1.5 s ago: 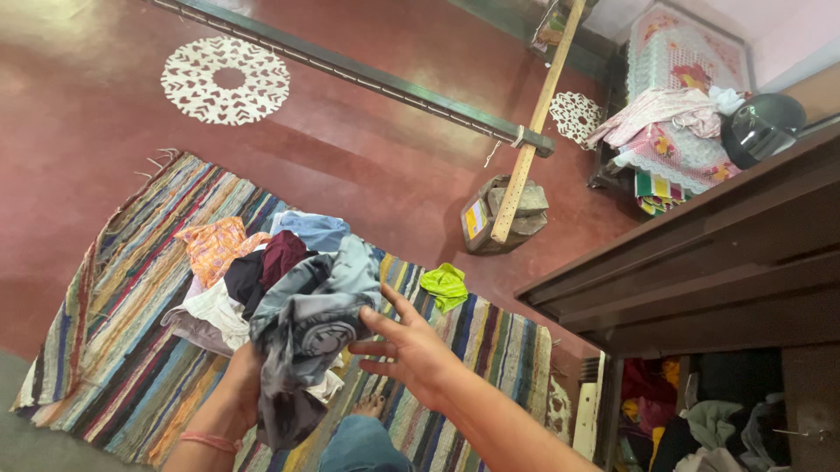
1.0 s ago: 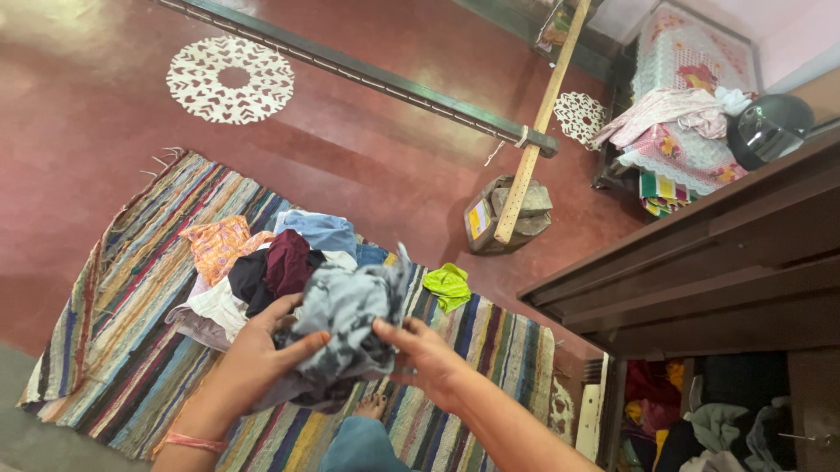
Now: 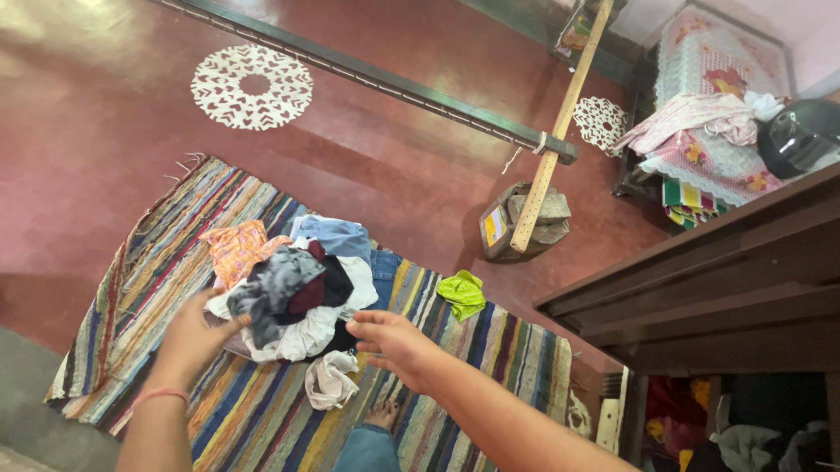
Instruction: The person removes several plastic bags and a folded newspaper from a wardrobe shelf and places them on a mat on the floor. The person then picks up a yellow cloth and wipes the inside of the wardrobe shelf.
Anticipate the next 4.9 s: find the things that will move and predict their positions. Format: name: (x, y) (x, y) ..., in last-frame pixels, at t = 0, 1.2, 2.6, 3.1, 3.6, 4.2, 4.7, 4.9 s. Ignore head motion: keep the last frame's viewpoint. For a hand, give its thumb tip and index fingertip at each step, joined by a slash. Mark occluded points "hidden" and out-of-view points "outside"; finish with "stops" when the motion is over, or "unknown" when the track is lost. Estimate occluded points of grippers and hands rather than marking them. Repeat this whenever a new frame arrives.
left hand: (249, 322)/(218, 290) (766, 404)/(780, 393) unknown
right hand: (352, 326)/(351, 320) (763, 373)/(707, 341) unknown

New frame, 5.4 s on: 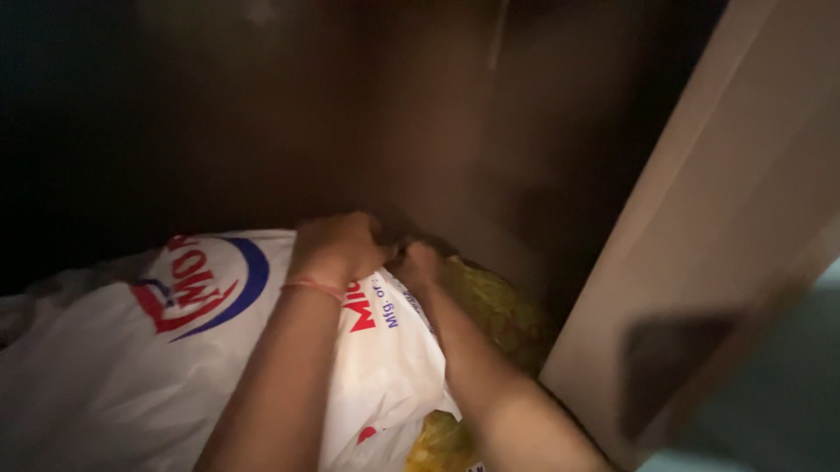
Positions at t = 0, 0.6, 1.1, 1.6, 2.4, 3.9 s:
white MOX plastic bag: (243, 341) (199, 354) (289, 327) (293, 325) (228, 284) (223, 301)
left hand: (400, 253)/(375, 240) (356, 286)/(353, 274) (332, 443)/(302, 400) (374, 459)/(303, 392) (345, 420)/(291, 318) (286, 457)/(247, 372)
right hand: (388, 256)/(399, 251) (360, 251)/(369, 251) (366, 224)/(364, 235) (378, 252)/(377, 242) (407, 361)/(390, 346) (361, 255)/(372, 242)

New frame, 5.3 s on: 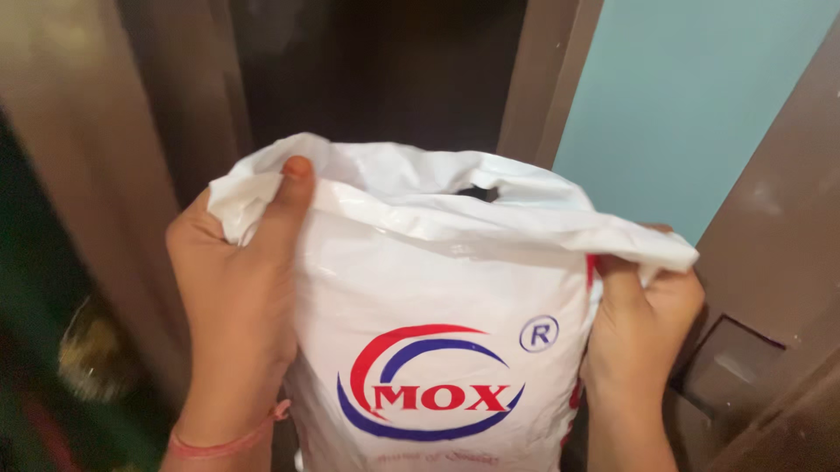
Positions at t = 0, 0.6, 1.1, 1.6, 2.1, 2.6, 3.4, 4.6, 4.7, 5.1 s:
white MOX plastic bag: (433, 328) outside outside outside hidden hidden hidden hidden hidden hidden
left hand: (301, 163)/(302, 162) (111, 449)/outside unknown
right hand: (604, 235)/(612, 239) (409, 316)/(415, 293) (316, 444)/(316, 416) outside unknown

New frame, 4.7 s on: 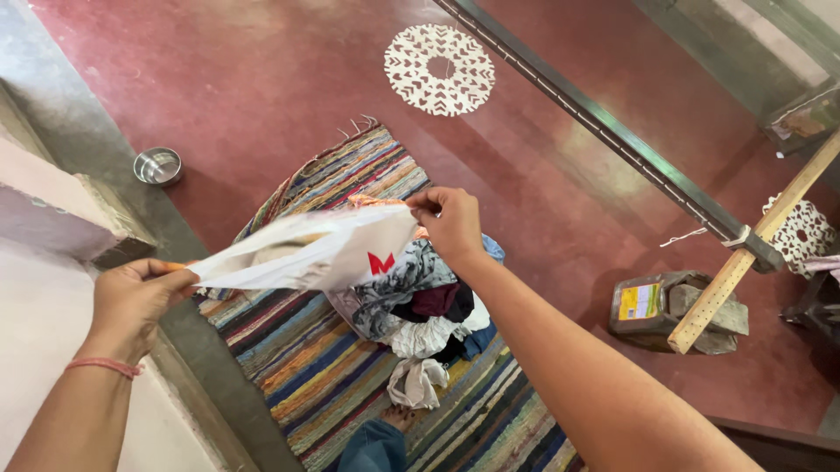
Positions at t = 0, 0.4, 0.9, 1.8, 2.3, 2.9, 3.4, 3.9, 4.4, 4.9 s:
left hand: (190, 275)/(186, 273) (207, 338)/(208, 334) (285, 308)/(280, 297) (807, 379)/outside unknown
right hand: (417, 212)/(414, 205) (428, 298)/(424, 279) (409, 331)/(406, 310) (708, 417)/(707, 363) unknown

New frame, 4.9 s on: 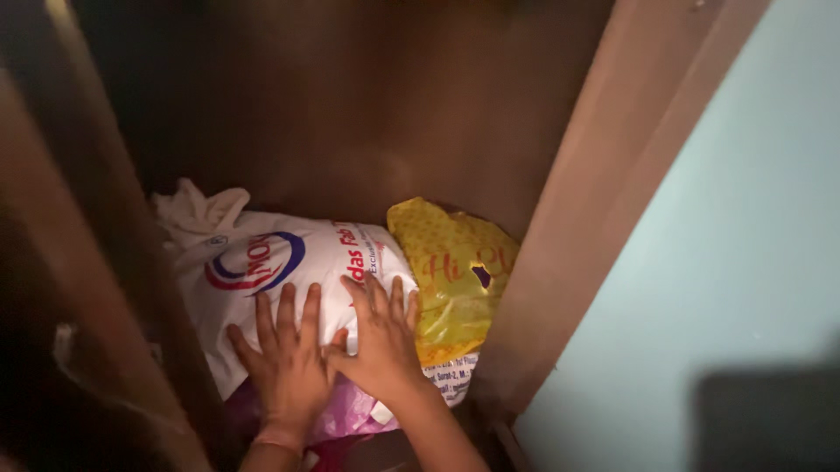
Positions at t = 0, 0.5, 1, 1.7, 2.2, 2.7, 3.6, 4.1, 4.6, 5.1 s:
white MOX plastic bag: (299, 278) (294, 289) (298, 286) (275, 268) (265, 266) stops
small cream-white cloth: (199, 212) (199, 212) (199, 212) (199, 212) (199, 212) (356, 218) (361, 217) (366, 216) (389, 199) (379, 214)
left hand: (341, 332)/(313, 289) (336, 369)/(294, 334) (341, 395)/(307, 366) (333, 393)/(318, 357) (335, 393)/(318, 362) (337, 393)/(319, 367) (340, 390)/(322, 369) (380, 253)/(363, 233) (392, 210)/(381, 201) (374, 184)/(388, 185)
right hand: (329, 356)/(345, 276) (323, 356)/(294, 256) (294, 351)/(281, 287) (308, 298)/(313, 252) (297, 320)/(299, 257) (361, 218)/(379, 190) (372, 231)/(382, 206) (374, 228)/(383, 212) (398, 210)/(400, 198) (382, 231)/(383, 221)

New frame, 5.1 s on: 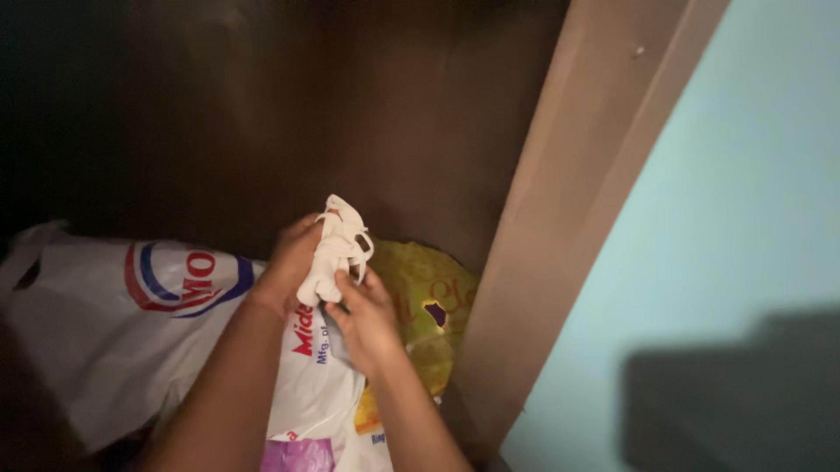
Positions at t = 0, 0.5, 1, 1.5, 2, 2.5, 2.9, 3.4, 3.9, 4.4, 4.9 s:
small cream-white cloth: (335, 252) (272, 457) outside hidden hidden hidden hidden hidden hidden hidden hidden
left hand: (328, 220)/(343, 220) (200, 455)/(254, 420) outside unknown
right hand: (340, 269)/(341, 258) (288, 456)/(254, 437) outside unknown

